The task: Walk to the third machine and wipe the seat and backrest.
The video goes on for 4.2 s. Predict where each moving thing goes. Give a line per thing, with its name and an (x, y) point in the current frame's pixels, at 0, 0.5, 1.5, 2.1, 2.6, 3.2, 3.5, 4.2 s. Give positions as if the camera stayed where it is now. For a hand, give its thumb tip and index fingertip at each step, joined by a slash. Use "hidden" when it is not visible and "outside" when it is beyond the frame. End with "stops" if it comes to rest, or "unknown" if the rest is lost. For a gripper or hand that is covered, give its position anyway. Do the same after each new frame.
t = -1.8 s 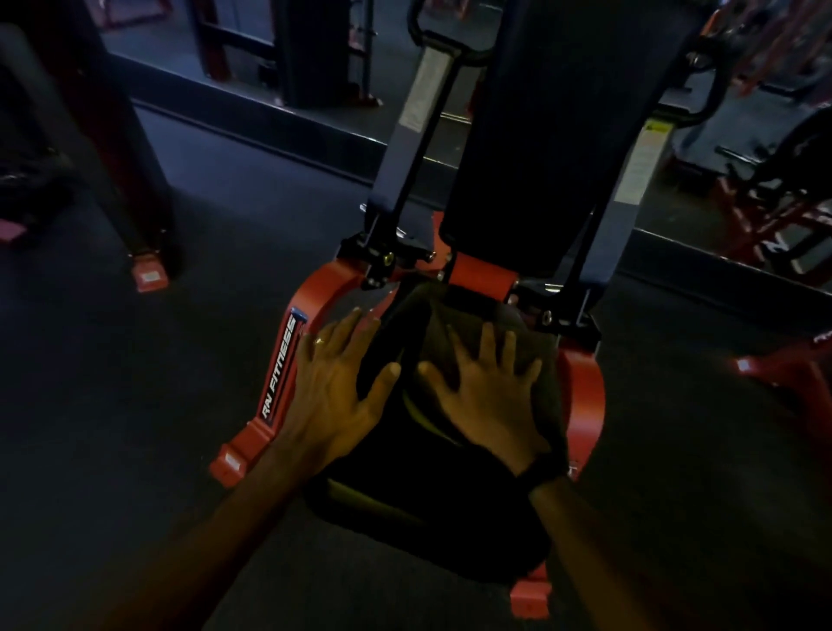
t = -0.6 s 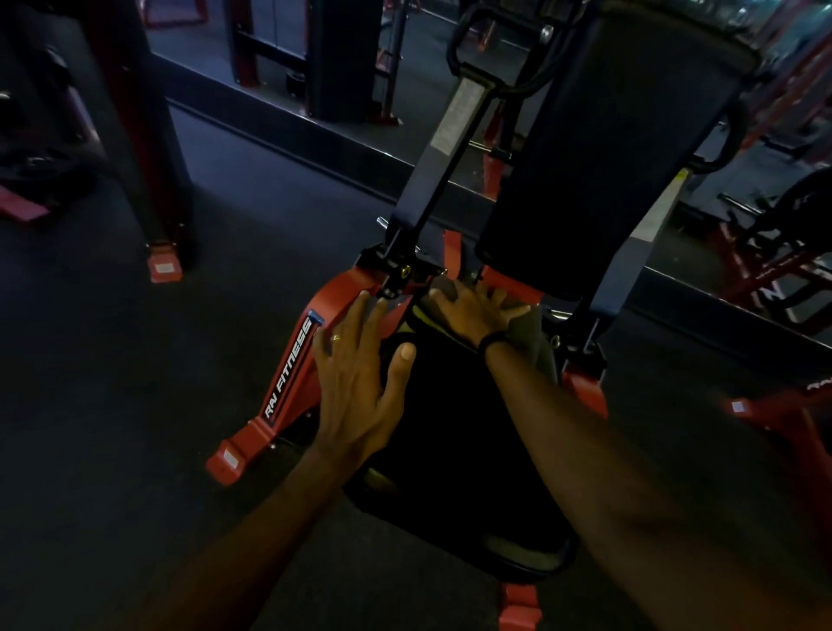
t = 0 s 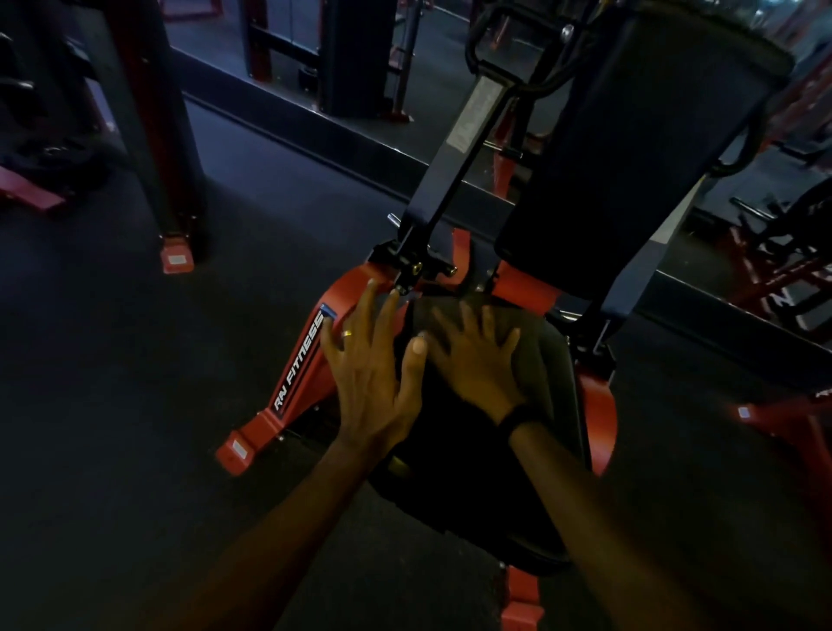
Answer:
dark grey cloth with yellow-green underside: (491, 371) (479, 373) (436, 429) (472, 479) (533, 468) (534, 411) (542, 492) (539, 395)
left hand: (415, 326)/(396, 288) (407, 324)/(391, 289) (349, 360)/(347, 340) (336, 338)/(355, 361) (412, 354)/(423, 364) (458, 398)/(459, 366) (465, 400)/(465, 367) (468, 402)/(470, 363)
right hand: (426, 330)/(441, 301) (410, 336)/(423, 309) (365, 404)/(389, 357) (417, 465)/(428, 392) (509, 435)/(534, 400) (552, 384)/(582, 385) (549, 464)/(595, 440) (535, 374)/(583, 369)

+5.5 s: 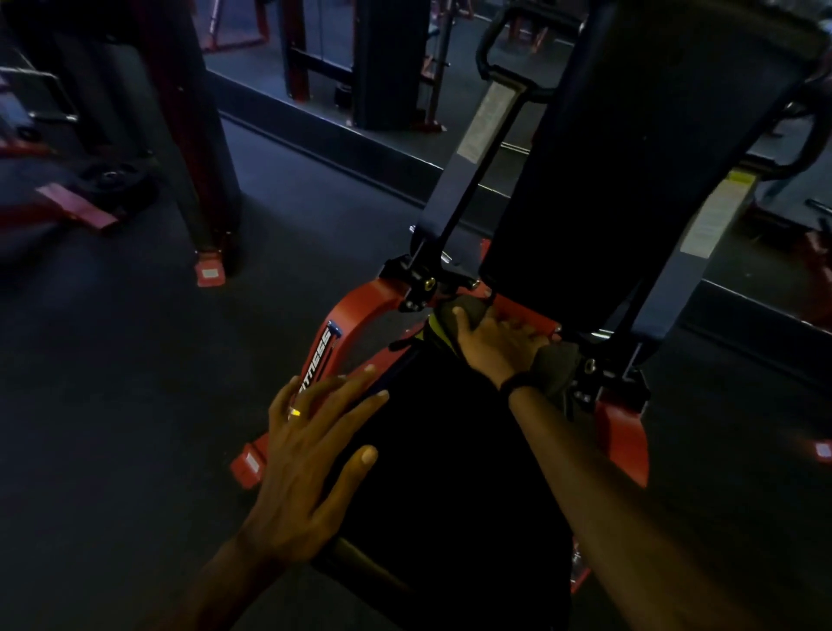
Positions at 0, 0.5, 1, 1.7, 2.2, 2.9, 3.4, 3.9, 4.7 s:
dark grey cloth with yellow-green underside: (507, 345) (473, 339) (444, 333) (349, 457) (406, 548) (479, 604) (528, 475) (536, 369) (490, 360)
left hand: (370, 436)/(385, 385) (365, 421)/(378, 371) (362, 417)/(365, 360) (253, 378)/(262, 308) (352, 390)/(367, 329) (389, 425)/(406, 364) (395, 426)/(412, 369) (386, 416)/(394, 350) (373, 399)/(374, 338)
right hand: (458, 310)/(496, 311) (413, 324)/(433, 317) (382, 332)/(408, 338) (237, 491)/(267, 408) (324, 604)/(337, 499) (465, 594)/(565, 544) (529, 412)/(564, 435) (538, 352)/(558, 365) (437, 335)/(453, 321)

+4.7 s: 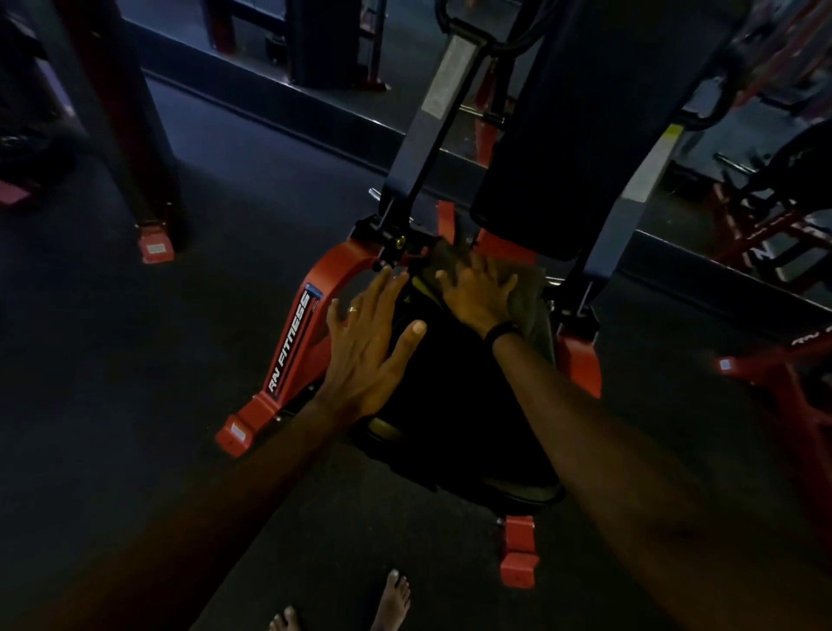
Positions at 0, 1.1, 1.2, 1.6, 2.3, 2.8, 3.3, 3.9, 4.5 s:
dark grey cloth with yellow-green underside: (487, 293) (473, 401) (472, 405) (465, 409) (519, 311) (638, 56) (641, 11) (640, 12) (636, 0)
left hand: (416, 317)/(402, 270) (422, 354)/(425, 330) (416, 357)/(422, 331) (445, 329)/(432, 306) (494, 230)/(503, 217) outside outside outside outside
right hand: (441, 274)/(451, 262) (417, 385)/(433, 345) (421, 393)/(435, 346) (509, 353)/(529, 322) (601, 259)/(603, 250) outside outside outside outside

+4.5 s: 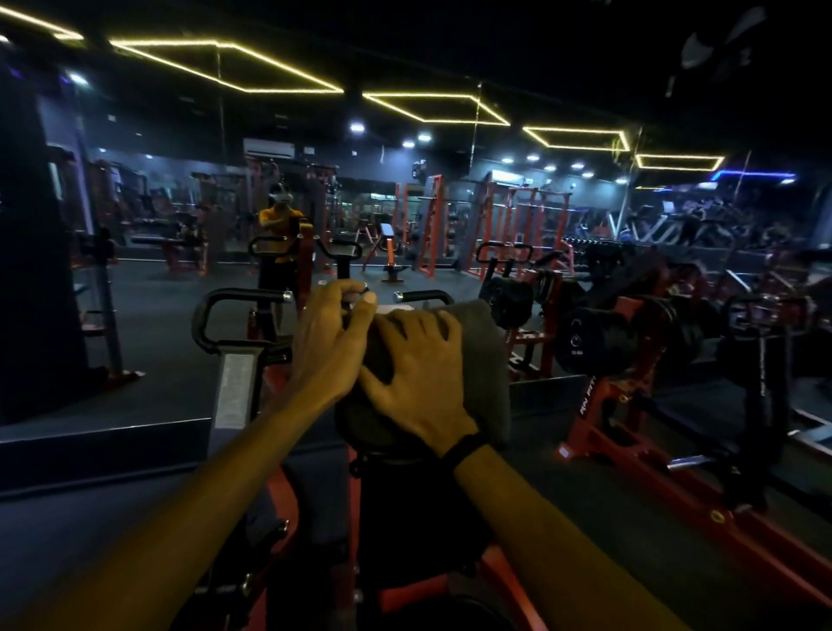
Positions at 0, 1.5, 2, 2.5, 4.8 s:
dark grey cloth with yellow-green underside: (435, 380) (452, 455) (442, 493) (431, 533) hidden
left hand: (373, 292)/(366, 285) (442, 327)/(447, 322) unknown
right hand: (355, 346)/(372, 323) (486, 404)/(511, 388) unknown

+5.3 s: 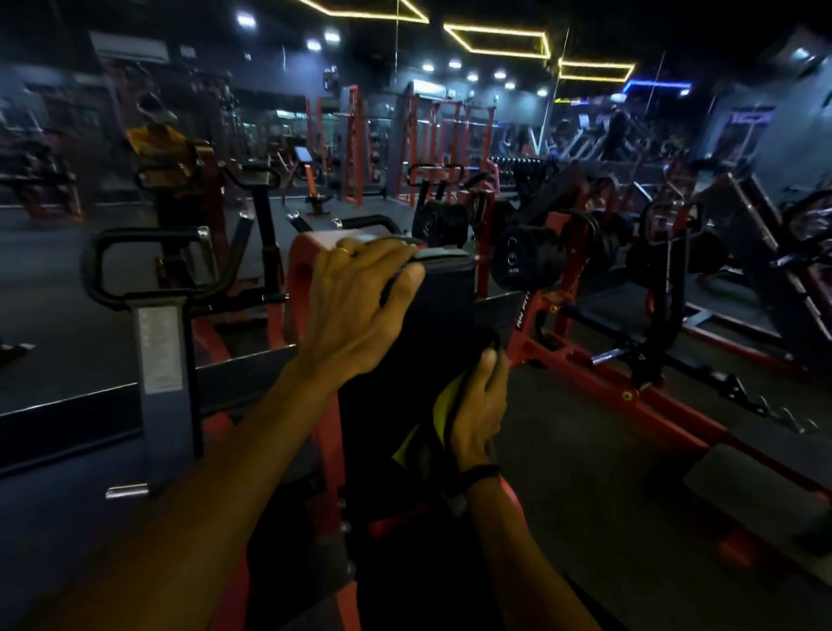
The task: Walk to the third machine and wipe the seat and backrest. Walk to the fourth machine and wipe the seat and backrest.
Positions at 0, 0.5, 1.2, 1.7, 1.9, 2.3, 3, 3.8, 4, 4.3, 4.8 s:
dark grey cloth with yellow-green underside: hidden (443, 357) (450, 291) outside hidden hidden hidden hidden hidden hidden hidden

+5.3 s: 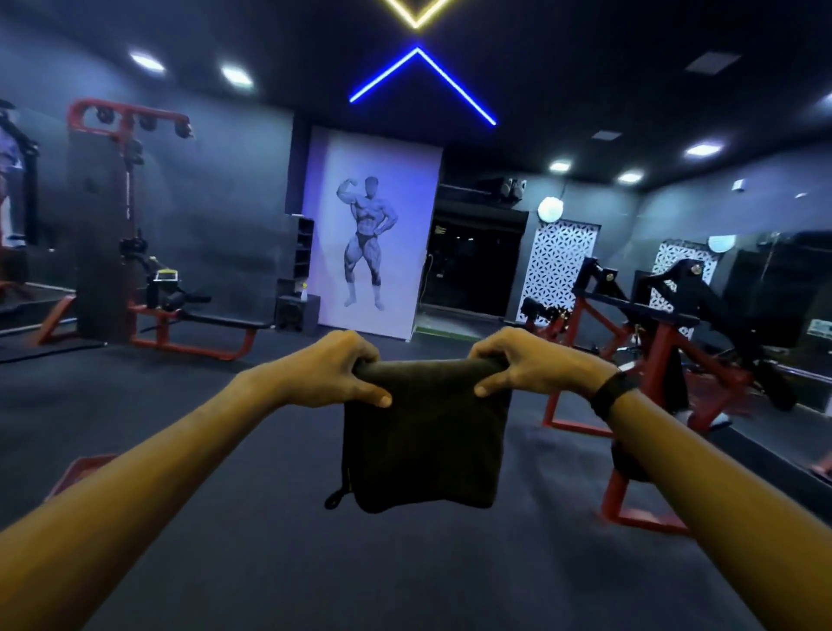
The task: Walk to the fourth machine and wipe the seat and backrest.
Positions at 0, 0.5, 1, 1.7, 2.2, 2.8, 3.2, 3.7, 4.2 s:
dark grey cloth with yellow-green underside: (425, 433) (429, 381) (394, 320) (400, 300) (441, 292) (455, 290) (461, 291) stops
left hand: (390, 400)/(360, 390) (406, 356)/(395, 352) (376, 304)/(367, 303) (390, 287)/(388, 285) (431, 282)/(430, 282) (445, 280)/(444, 279) (452, 281)/(453, 279) stops
right hand: (476, 389)/(472, 380) (463, 356)/(458, 351) (416, 305)/(413, 302) (419, 295)/(417, 291) (456, 289)/(455, 285) (468, 282)/(468, 280) stops

